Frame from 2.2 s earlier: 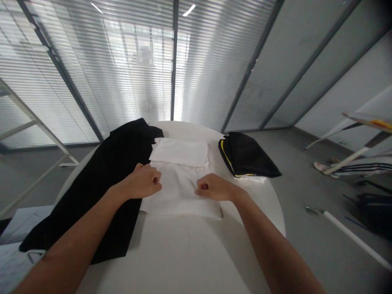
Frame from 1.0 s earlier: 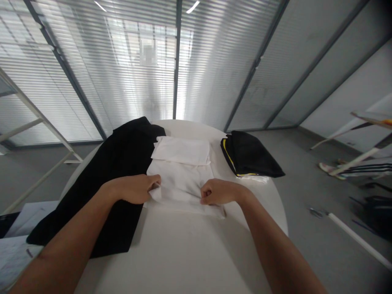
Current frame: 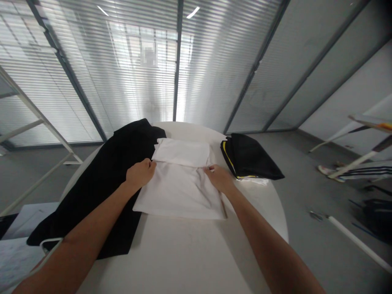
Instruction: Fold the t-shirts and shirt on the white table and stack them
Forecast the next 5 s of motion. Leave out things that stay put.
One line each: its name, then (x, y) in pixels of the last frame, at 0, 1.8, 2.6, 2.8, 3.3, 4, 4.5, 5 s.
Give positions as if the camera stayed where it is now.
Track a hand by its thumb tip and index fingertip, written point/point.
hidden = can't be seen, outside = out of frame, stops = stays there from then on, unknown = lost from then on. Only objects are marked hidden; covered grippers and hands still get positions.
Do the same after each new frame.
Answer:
right hand: (205, 168)/(209, 171) (208, 167)/(210, 170) (209, 167)/(210, 170) (210, 167)/(210, 171) (211, 166)/(212, 171) (213, 161)/(219, 152) (214, 156)/(211, 154) (216, 153)/(216, 146)

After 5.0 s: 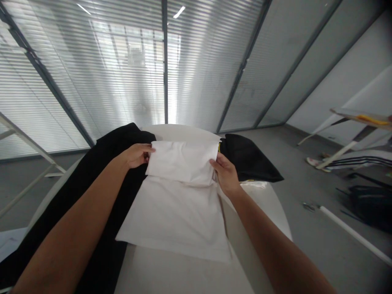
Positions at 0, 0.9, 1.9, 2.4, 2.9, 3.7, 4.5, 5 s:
white t-shirt: (179, 186) (182, 183) (182, 194) stops
left hand: (157, 151)/(158, 147) (143, 164)/(148, 157) (155, 169)/(145, 175) (159, 169)/(146, 176) (158, 167)/(144, 172) (163, 163)/(154, 170) (170, 164)/(164, 170) (166, 158)/(158, 166)
right hand: (210, 160)/(209, 152) (222, 169)/(224, 168) (212, 172)/(211, 174) (211, 172)/(213, 172) (192, 192)/(198, 191) (198, 184)/(203, 189) (203, 175)/(204, 173) (208, 165)/(207, 170)

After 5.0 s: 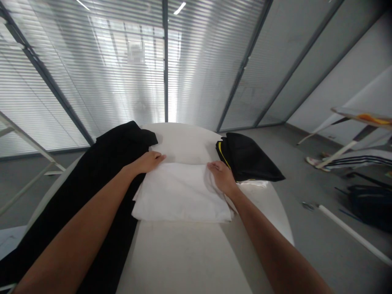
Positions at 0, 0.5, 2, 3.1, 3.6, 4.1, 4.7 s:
left hand: (167, 156)/(159, 165) (162, 154)/(156, 163) (179, 166)/(176, 157) (178, 186)/(174, 169) (177, 187)/(174, 170) (172, 189)/(174, 174) (167, 189)/(172, 179)

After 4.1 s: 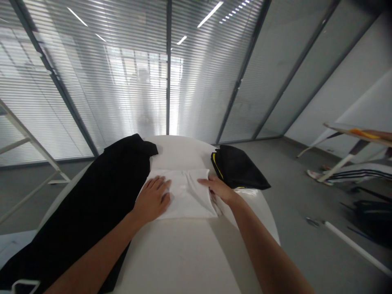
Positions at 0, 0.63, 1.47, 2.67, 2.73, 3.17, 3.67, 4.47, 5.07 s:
white t-shirt: (182, 191) (182, 190) (242, 145) (242, 168) stops
left hand: (168, 194)/(171, 181) (164, 193)/(169, 184) (173, 217)/(181, 201) stops

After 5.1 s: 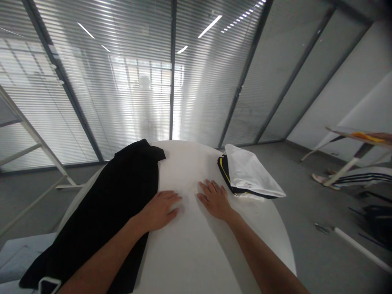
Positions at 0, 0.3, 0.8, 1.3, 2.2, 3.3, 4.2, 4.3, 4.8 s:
black t-shirt with pink print: (113, 208) (113, 208) (112, 209) (113, 209) (115, 208) (119, 207) (135, 207) (136, 207) (147, 214)
left hand: (177, 207)/(183, 198) (125, 178)/(114, 176) (112, 184)/(101, 186) (123, 181)/(126, 178) (125, 184)/(114, 187) (144, 189)/(137, 183) (186, 222)/(196, 193) (185, 220)/(195, 193) (162, 196)/(158, 192)
right hand: (200, 195)/(200, 183) (200, 195)/(200, 184) (200, 195)/(200, 184) (200, 195)/(200, 184) (200, 195)/(200, 184) (201, 195)/(201, 184) (192, 198)/(189, 191) (192, 200)/(189, 197) (212, 218)/(211, 225)

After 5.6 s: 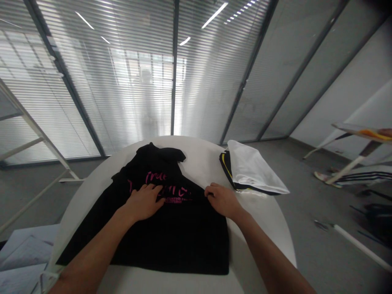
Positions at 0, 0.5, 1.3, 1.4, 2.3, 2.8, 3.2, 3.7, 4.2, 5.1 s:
black t-shirt with pink print: (156, 211) (161, 212) (161, 208) (166, 208) (165, 206) (167, 202) (165, 203) (166, 203) (165, 202) (163, 202)
left hand: (164, 198)/(164, 187) (155, 185)/(151, 181) (155, 182)/(152, 178) (156, 182)/(152, 178) (162, 161)/(156, 155) (140, 149)/(138, 152) (114, 147)/(116, 144) (164, 164)/(164, 162) (166, 169)/(162, 174) (149, 158)/(146, 154)
right hand: (211, 195)/(206, 198) (210, 190)/(211, 193) (191, 157)/(191, 151) (204, 157)/(206, 155) (190, 164)/(193, 153) (211, 149)/(220, 140) (215, 152)/(224, 143) (188, 161)/(189, 158) (190, 175)/(188, 177) (189, 162)/(192, 158)

